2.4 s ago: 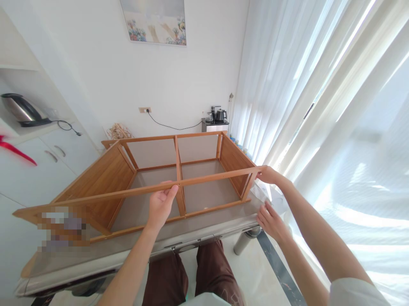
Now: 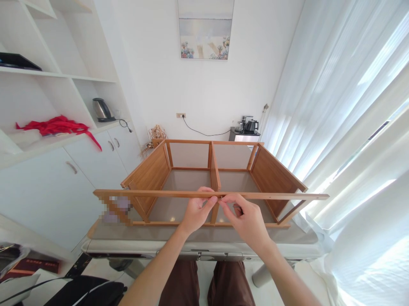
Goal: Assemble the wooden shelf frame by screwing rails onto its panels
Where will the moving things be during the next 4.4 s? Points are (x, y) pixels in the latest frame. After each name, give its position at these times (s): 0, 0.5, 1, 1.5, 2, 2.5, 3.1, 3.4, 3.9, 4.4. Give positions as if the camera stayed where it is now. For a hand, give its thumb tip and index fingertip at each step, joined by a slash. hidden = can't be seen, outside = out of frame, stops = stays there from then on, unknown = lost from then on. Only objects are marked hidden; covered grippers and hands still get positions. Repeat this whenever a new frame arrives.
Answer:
left hand: (215, 198)/(215, 195) (214, 198)/(214, 196) (213, 198)/(213, 195) (213, 198)/(214, 196) (213, 197)/(214, 195) (214, 196)/(214, 193) (217, 196)/(218, 183) stops
right hand: (224, 205)/(223, 207) (224, 200)/(227, 197) (224, 198)/(226, 195) (224, 198)/(222, 192) (223, 197)/(221, 192) (223, 196)/(223, 191) (222, 197)/(222, 190) (222, 196)/(222, 189) (229, 206)/(229, 196) (220, 227)/(220, 217)

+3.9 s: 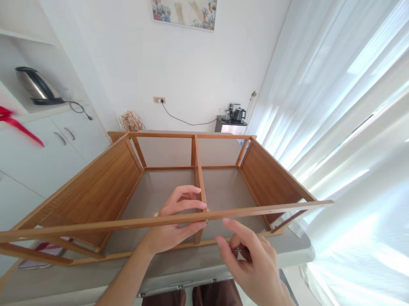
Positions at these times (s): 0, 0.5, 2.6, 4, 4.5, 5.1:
right hand: (220, 241)/(220, 224) (206, 248)/(206, 234) (221, 263)/(219, 254) unknown

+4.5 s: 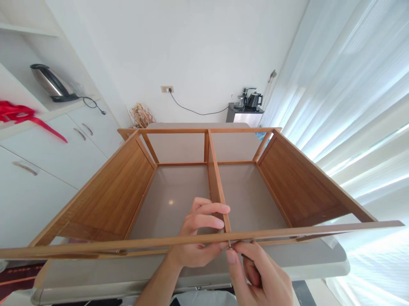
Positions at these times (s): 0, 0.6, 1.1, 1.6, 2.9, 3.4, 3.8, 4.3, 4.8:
metal hex key: hidden hidden (254, 266) (249, 265) (237, 262) (234, 257) stops
left hand: (228, 247)/(220, 231) (228, 246)/(222, 231) (227, 241)/(229, 229) stops
right hand: (232, 251)/(229, 256) (229, 249)/(233, 259) (260, 272)/(243, 255) (248, 275)/(253, 258) (245, 268)/(240, 273) (243, 268)/(234, 272) (243, 266)/(237, 271) (243, 272)/(236, 279) (242, 271)/(235, 279)

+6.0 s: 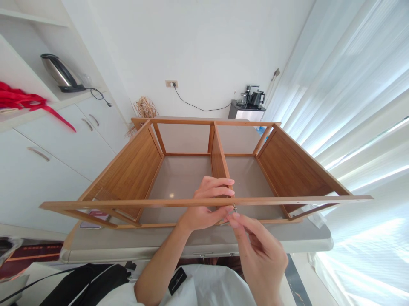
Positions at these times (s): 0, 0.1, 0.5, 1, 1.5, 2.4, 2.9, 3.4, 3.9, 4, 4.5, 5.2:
metal hex key: (235, 213) (233, 214) (232, 219) (224, 216) (244, 210) (238, 216) (235, 211) (227, 210) (246, 214) (246, 216) (236, 215) (235, 216)
right hand: (235, 223)/(233, 217) (234, 222)/(233, 217) (232, 228)/(233, 215) (234, 221)/(233, 220) (238, 217)/(247, 197) (238, 220)/(241, 218) (232, 220)/(231, 218) (233, 216)/(232, 211) (245, 213)/(250, 209) (247, 215)/(249, 212) (239, 223)/(233, 218) (228, 231)/(221, 225)

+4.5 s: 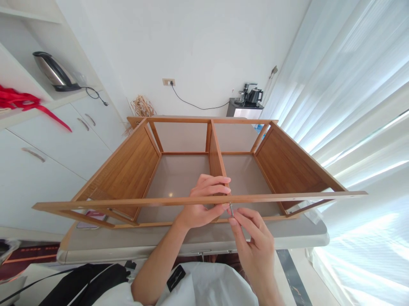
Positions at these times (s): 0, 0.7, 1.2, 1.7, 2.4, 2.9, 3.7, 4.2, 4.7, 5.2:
metal hex key: (232, 212) (231, 213) (222, 207) (241, 213) (231, 213) (226, 215) (239, 211) (238, 214) (230, 213) (229, 213)
right hand: (235, 220)/(229, 215) (224, 228)/(216, 223) (229, 216)/(225, 210) (248, 213)/(252, 209) (228, 228)/(221, 227) (221, 227)/(215, 222) (251, 209)/(252, 203) (247, 222)/(244, 219) (230, 228)/(220, 228) (224, 227)/(217, 225)

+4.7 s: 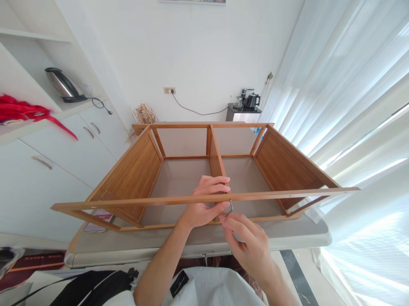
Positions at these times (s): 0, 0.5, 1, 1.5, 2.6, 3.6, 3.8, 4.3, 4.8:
metal hex key: (230, 211) (229, 211) (233, 203) (237, 211) (216, 211) (234, 211) (231, 210) stops
right hand: (230, 225)/(221, 224) (225, 224)/(218, 222) (237, 199)/(234, 196) (247, 217)/(241, 215) (219, 213)/(220, 219) (239, 216)/(235, 216) (235, 218)/(232, 217) (227, 217)/(231, 218) (233, 222)/(223, 219)

